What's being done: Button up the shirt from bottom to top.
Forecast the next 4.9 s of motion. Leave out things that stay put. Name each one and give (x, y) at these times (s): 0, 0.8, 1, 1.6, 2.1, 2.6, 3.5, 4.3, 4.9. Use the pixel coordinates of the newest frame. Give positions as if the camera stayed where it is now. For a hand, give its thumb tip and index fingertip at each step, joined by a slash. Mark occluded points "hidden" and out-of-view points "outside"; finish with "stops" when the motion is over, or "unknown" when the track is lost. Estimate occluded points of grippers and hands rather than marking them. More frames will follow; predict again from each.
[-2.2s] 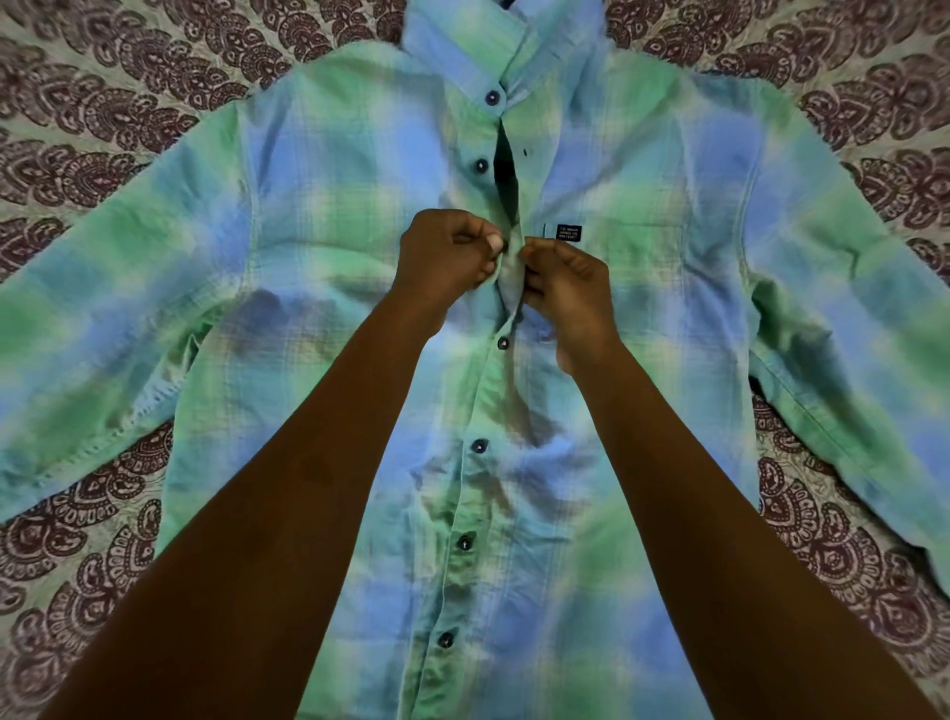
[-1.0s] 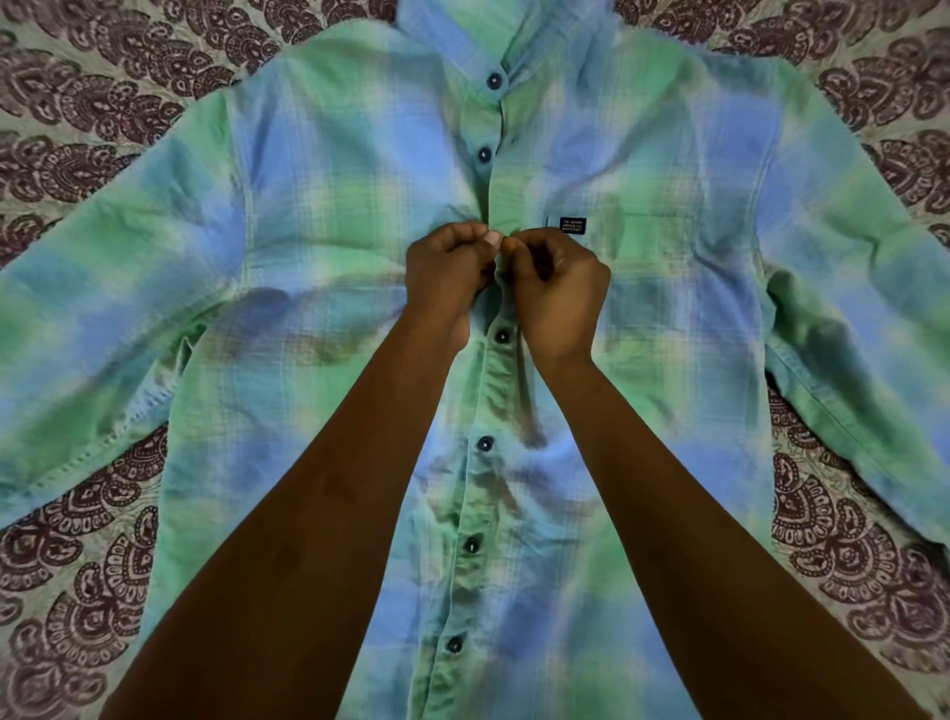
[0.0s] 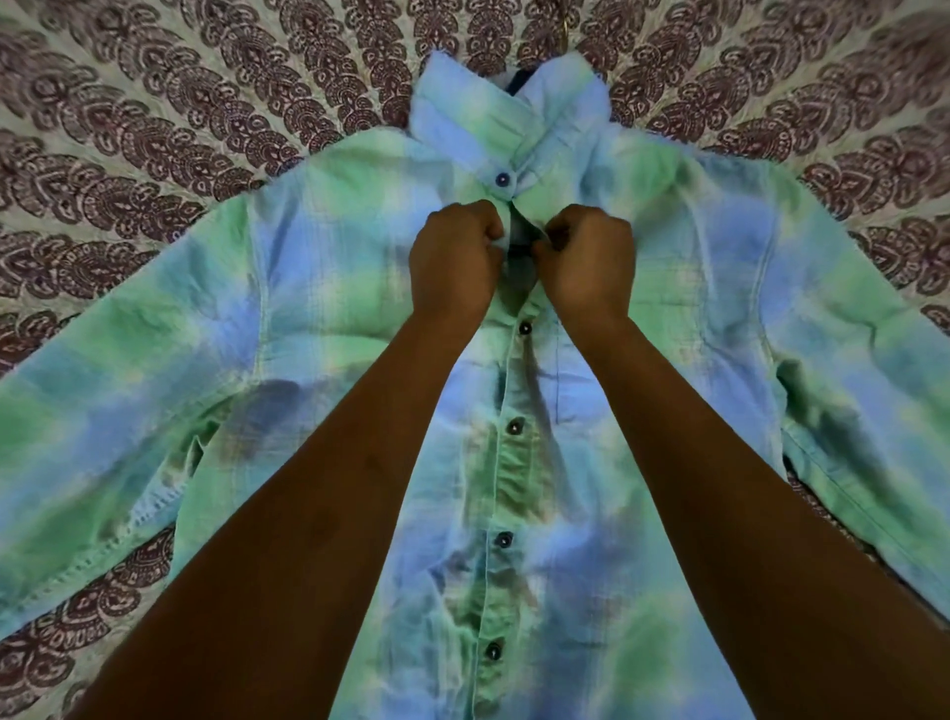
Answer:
left hand: (488, 245)/(491, 231) (491, 255)/(481, 267) (489, 255)/(479, 247) (481, 214)/(487, 216) (502, 247)/(480, 252) (505, 221)/(503, 239) (497, 237)/(507, 239) (498, 221)/(495, 228) (502, 415)/(488, 378)
right hand: (544, 237)/(546, 248) (533, 248)/(542, 254) (530, 248)/(535, 256) (520, 246)/(522, 243) (518, 247)/(516, 247) (525, 254)/(520, 243) (524, 245)/(520, 247) (513, 252)/(512, 251) (588, 447)/(604, 402)

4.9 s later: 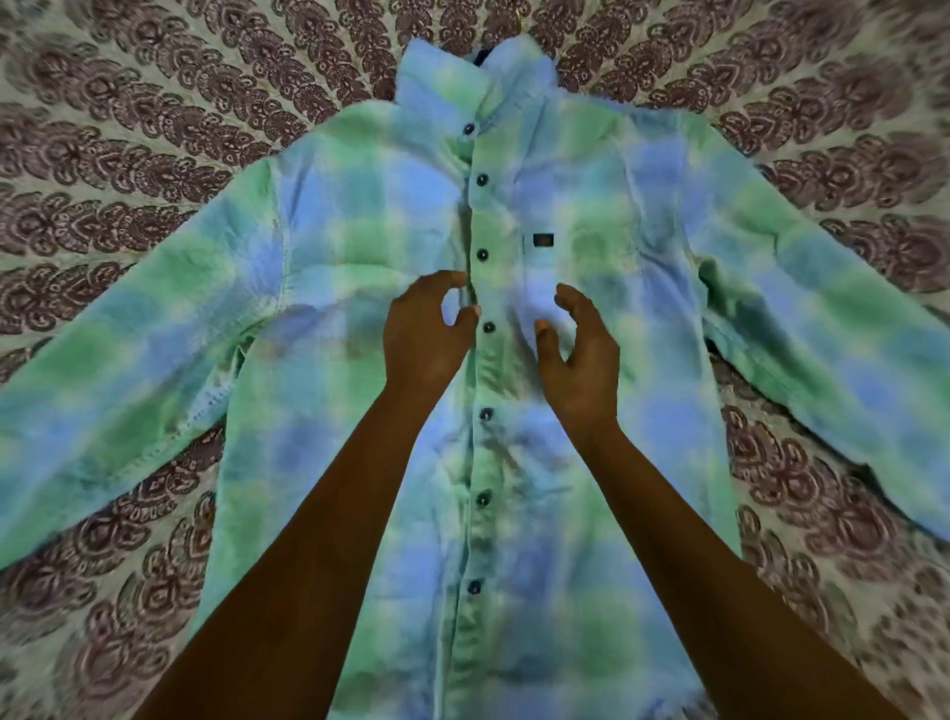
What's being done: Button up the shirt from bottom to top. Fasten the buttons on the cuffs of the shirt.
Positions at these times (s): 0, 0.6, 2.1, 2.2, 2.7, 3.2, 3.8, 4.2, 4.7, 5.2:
green and blue plaid shirt: (485, 398) (485, 398) (595, 404) (598, 410) (574, 407) (557, 401) (537, 390) (536, 385) (527, 381) (511, 378)
left hand: (476, 304)/(465, 281) (696, 526)/(678, 467) outside outside outside outside outside outside outside outside
right hand: (542, 321)/(556, 293) (814, 579)/(814, 531) outside outside outside outside outside outside outside outside

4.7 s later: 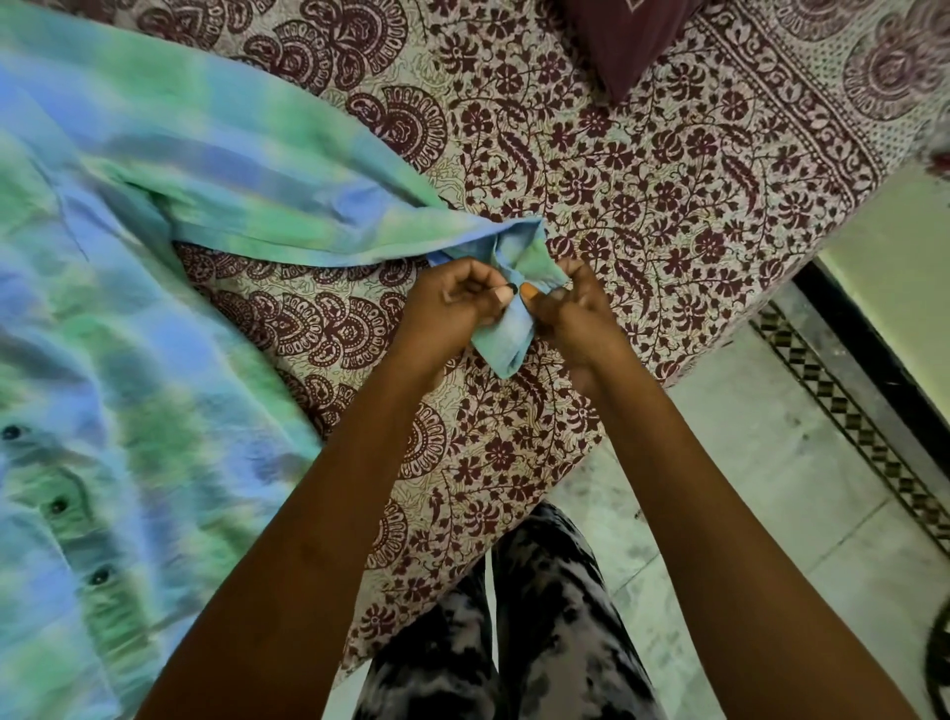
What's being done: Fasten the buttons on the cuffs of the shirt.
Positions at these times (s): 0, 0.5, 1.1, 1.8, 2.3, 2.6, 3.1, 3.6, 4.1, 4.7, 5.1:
green and blue plaid shirt: (59, 374) (55, 376) (112, 375) (88, 390) outside outside outside outside outside outside outside
left hand: (506, 294)/(508, 289) (507, 293)/(519, 297) (427, 329)/(446, 306) (526, 348)/(527, 372) (483, 591)/(416, 496) outside unknown
right hand: (522, 295)/(541, 272) (533, 292)/(531, 274) (595, 334)/(599, 325) (620, 323)/(631, 317) (590, 551)/(618, 443) outside/(409, 697) outside outside outside outside outside

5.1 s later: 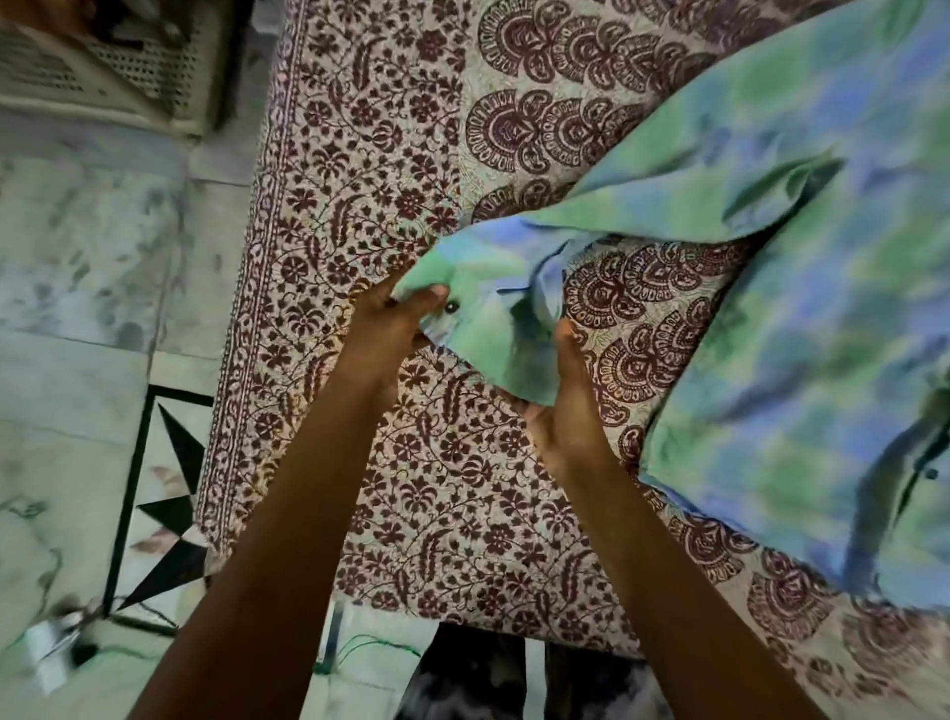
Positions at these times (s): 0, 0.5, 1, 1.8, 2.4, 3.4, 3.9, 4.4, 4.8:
green and blue plaid shirt: (861, 304) (844, 315) (836, 317) (830, 315) (861, 324) (844, 324) (838, 324) stops
left hand: (444, 295)/(448, 278) (457, 353)/(418, 314) (465, 375)/(464, 354) (473, 367)/(465, 362) (502, 355)/(494, 351) (500, 360)/(498, 348) (491, 354)/(493, 352) (493, 356)/(472, 345) (486, 347)/(474, 330)
right hand: (549, 325)/(524, 316) (514, 381)/(530, 367) (498, 387)/(516, 358) (505, 357)/(500, 354) (525, 355)/(513, 346) (505, 360)/(505, 357) (506, 358)/(507, 358) (517, 366)/(508, 362) (507, 357)/(500, 358)

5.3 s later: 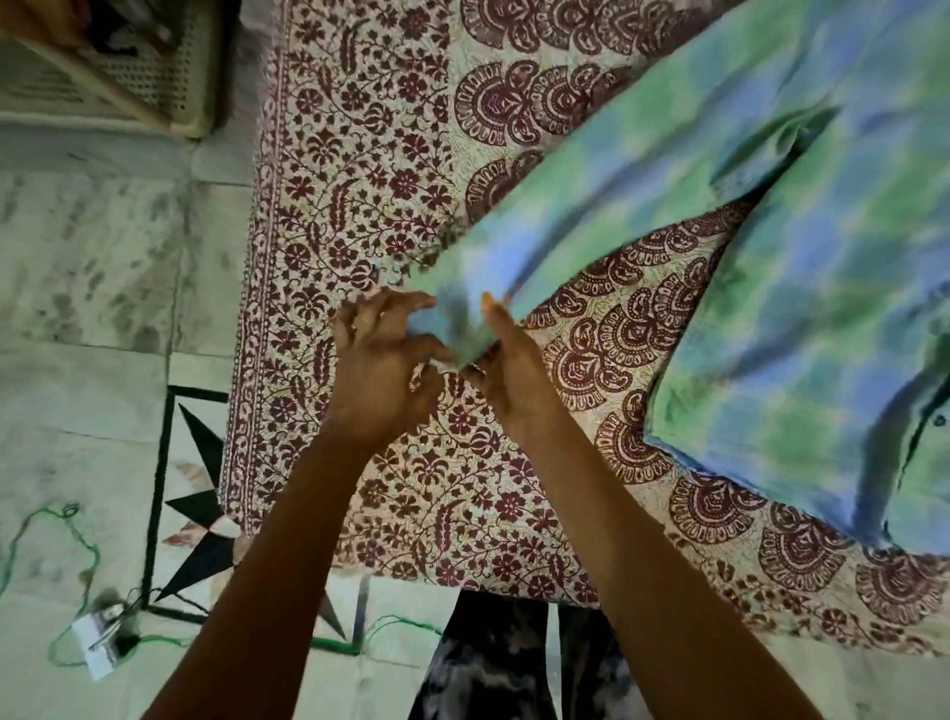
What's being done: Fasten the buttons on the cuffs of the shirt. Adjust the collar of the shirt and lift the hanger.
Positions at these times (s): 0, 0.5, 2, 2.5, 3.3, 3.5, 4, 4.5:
green and blue plaid shirt: (853, 260) (841, 266) (918, 267) (918, 267) (918, 267) (898, 269) (916, 266) outside
left hand: (438, 364)/(445, 355) (407, 311)/(368, 298) outside outside outside outside outside outside
right hand: (477, 306)/(458, 302) (461, 338)/(468, 333) outside outside outside outside outside outside

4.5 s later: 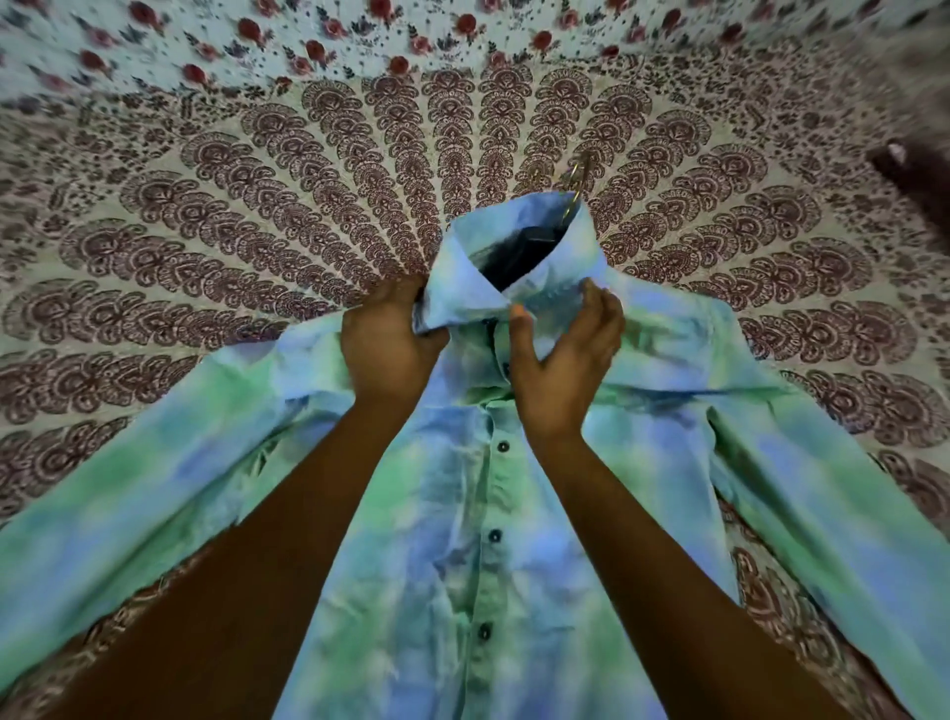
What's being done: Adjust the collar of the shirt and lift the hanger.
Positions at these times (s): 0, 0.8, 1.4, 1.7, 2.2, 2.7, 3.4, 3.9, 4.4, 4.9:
green and blue plaid shirt: (494, 549) (493, 606) (495, 610) (493, 609) stops
black hanger with gold hook: (522, 252) (590, 300) (582, 322) (574, 320) (572, 361) (569, 319) (576, 342) (553, 392) (560, 387) (556, 374)
left hand: (442, 328)/(428, 304) (464, 365)/(445, 322) (469, 379)/(440, 344) (459, 380)/(432, 352) (469, 378)/(443, 350) (455, 376)/(441, 338) (461, 381)/(455, 341) (574, 342)/(574, 318) (576, 318)/(577, 319) (527, 340)/(524, 347)
right hand: (517, 300)/(573, 286) (622, 327)/(623, 332) (642, 315)/(627, 312) (649, 317)/(641, 311) (647, 315)/(616, 324) (615, 394)/(626, 365) (585, 364)/(607, 321) (576, 408)/(600, 346) (579, 396)/(630, 319) (570, 390)/(615, 319)

